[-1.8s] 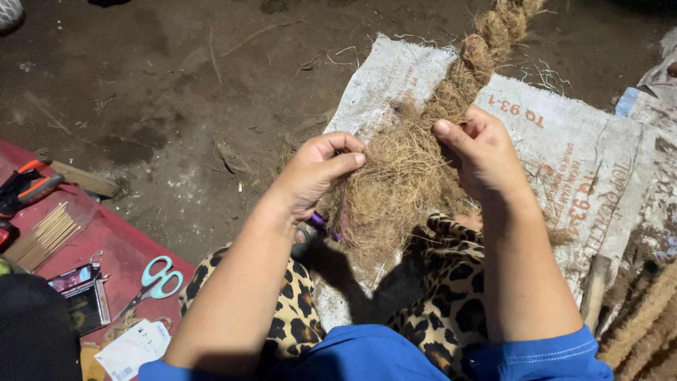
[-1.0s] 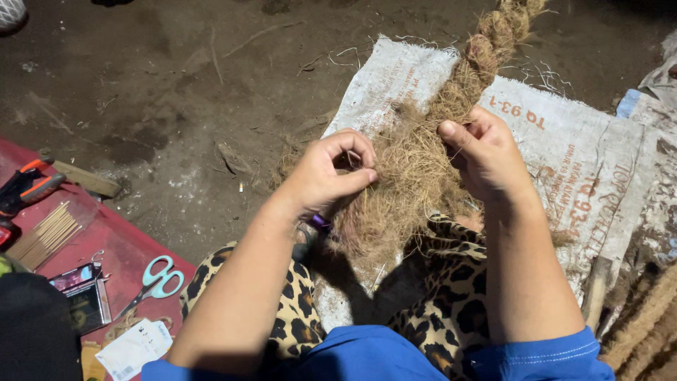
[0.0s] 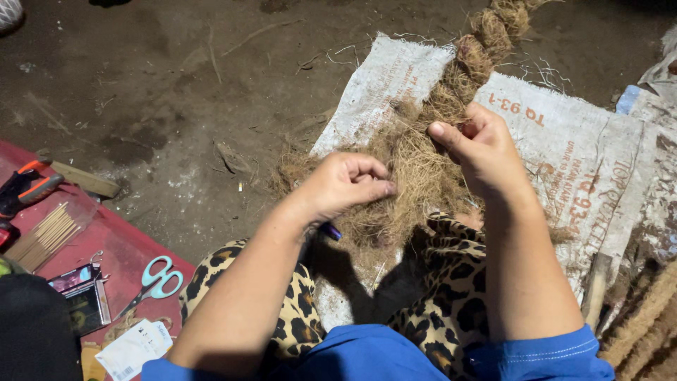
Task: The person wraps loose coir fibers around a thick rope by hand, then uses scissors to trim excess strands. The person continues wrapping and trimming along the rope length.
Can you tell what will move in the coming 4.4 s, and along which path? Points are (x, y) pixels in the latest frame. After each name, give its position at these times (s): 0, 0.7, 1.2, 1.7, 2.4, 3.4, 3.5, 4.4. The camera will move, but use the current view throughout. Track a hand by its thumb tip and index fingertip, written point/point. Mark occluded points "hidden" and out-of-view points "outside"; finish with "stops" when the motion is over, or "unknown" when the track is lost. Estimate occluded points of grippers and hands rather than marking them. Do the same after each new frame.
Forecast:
thick twisted coir rope with frayed end: (449, 102) (440, 103) (437, 102) (435, 102) (431, 102) (410, 103) (409, 100) (400, 104)
left hand: (384, 191)/(386, 186) (368, 181)/(368, 158) (401, 168)/(405, 179) (399, 200)/(408, 181) (408, 187)/(392, 174) (360, 146)/(384, 148) (363, 143)/(372, 145) (358, 141)/(380, 146)
right hand: (436, 128)/(444, 122) (430, 135)/(436, 129) (428, 125)/(438, 127) (428, 125)/(440, 126) (420, 136)/(440, 130) (388, 171)/(385, 157) (399, 165)/(392, 162) (432, 147)/(457, 175)

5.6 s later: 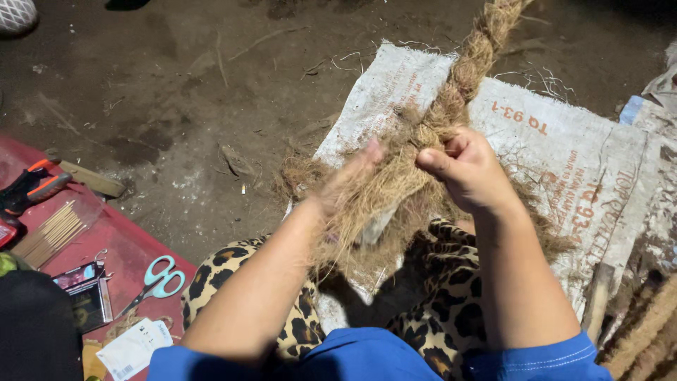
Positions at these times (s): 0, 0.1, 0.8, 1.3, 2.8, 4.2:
thick twisted coir rope with frayed end: (446, 110) (449, 109) (442, 110) (432, 113) (451, 109) (450, 105)
left hand: (373, 134)/(407, 157) (364, 138)/(391, 151) (400, 183)/(396, 153) (419, 228)/(394, 141) (387, 171)/(387, 144) (409, 198)/(383, 134)
right hand: (426, 157)/(429, 156) (426, 156)/(430, 153) (424, 144)/(436, 146) (413, 147)/(424, 137) (406, 172)/(432, 154) (400, 161)/(430, 156)

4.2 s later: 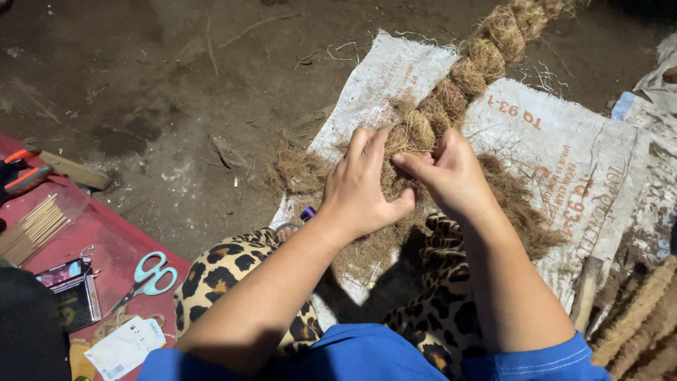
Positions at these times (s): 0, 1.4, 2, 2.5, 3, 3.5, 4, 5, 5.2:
thick twisted coir rope with frayed end: (450, 99) (405, 93) (408, 100) (414, 98) (414, 97) (391, 97) (390, 97) (429, 100) (437, 98)
left hand: (407, 195)/(380, 129) (388, 148)/(373, 121) (378, 164)/(399, 173) (385, 159)/(390, 156) (397, 162)/(397, 144) (387, 146)/(360, 116) (382, 147)/(384, 120) (374, 151)/(396, 147) (392, 157)/(380, 129)
right hand: (397, 157)/(428, 152) (419, 146)/(427, 168) (412, 157)/(406, 144) (412, 150)/(421, 157) (403, 143)/(413, 153) (415, 142)/(430, 133) (418, 150)/(433, 172) (408, 150)/(422, 154) (416, 140)/(425, 143)

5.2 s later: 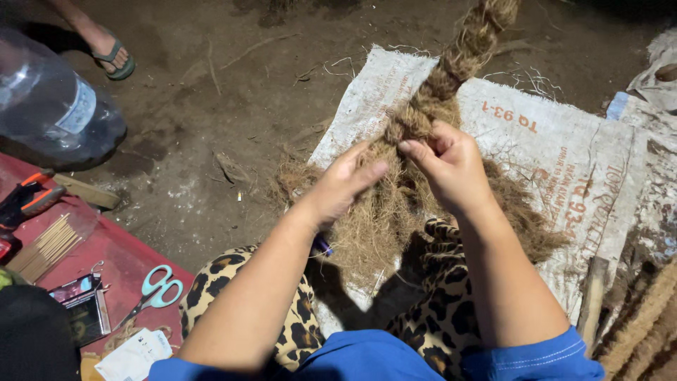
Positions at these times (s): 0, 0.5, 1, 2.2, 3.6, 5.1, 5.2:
thick twisted coir rope with frayed end: (425, 106) (414, 106) (401, 105) (414, 110) (424, 104) stops
left hand: (385, 165)/(374, 138) (379, 172)/(369, 152) (364, 158)/(381, 151) (358, 180)/(374, 212) (368, 176)/(350, 163) (376, 188)/(370, 149) (382, 182)/(376, 145)
right hand: (407, 147)/(416, 150) (399, 143)/(427, 157) (412, 154)/(427, 170) (402, 174)/(407, 173) (419, 134)/(429, 145) (416, 138)/(423, 144) (414, 140)/(422, 149)

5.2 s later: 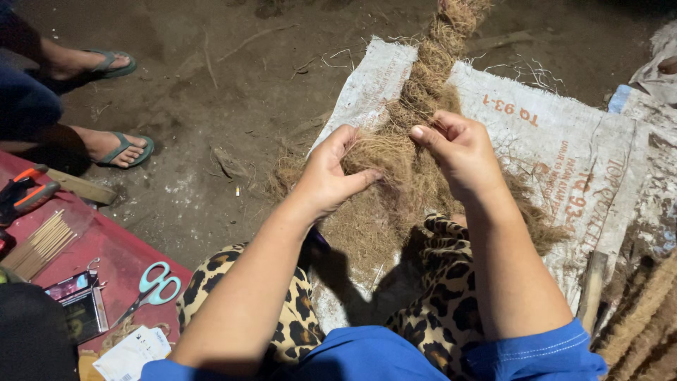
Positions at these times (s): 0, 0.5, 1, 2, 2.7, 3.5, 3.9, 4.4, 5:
thick twisted coir rope with frayed end: (421, 97) (406, 95) (399, 93) (423, 93) (399, 92) (389, 92) (375, 87) (379, 93) (397, 102)
left hand: (382, 176)/(376, 138) (397, 182)/(375, 162) (384, 182)/(389, 167) (315, 111)/(302, 103) (382, 174)/(382, 154) (388, 161)/(383, 138) (376, 144)/(375, 134) (381, 165)/(379, 174) (363, 212)/(391, 229)
right hand: (415, 133)/(423, 142) (402, 137)/(408, 145) (397, 168)/(404, 149) (404, 150)/(438, 152) (382, 159)/(396, 160) (407, 165)/(408, 169) (408, 157)/(439, 183) (400, 145)/(422, 165) (384, 175)/(410, 174)

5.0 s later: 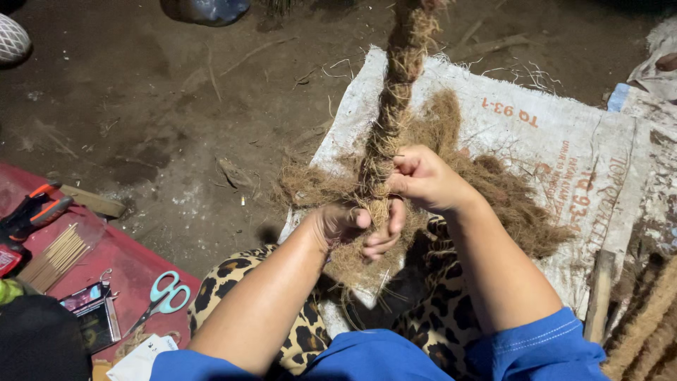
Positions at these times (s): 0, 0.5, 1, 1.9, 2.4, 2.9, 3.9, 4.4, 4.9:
thick twisted coir rope with frayed end: (392, 110) (422, 109) (373, 103) (400, 109) (408, 110) (401, 113) (411, 99) (398, 103) (374, 100)
left hand: (363, 218)/(392, 233) (380, 168)/(393, 149) (369, 157)/(373, 143) (365, 177)/(385, 204) (355, 181)/(378, 225) (347, 193)/(370, 232) (389, 181)/(361, 133) (394, 182)/(388, 171) (371, 160)/(365, 145)
right hand: (383, 181)/(409, 179) (403, 156)/(425, 167) (406, 149)/(404, 148) (393, 168)/(392, 172) (381, 178)/(367, 155) (380, 184)/(362, 168) (397, 159)/(426, 170) (396, 155)/(419, 165) (402, 166)/(431, 185)

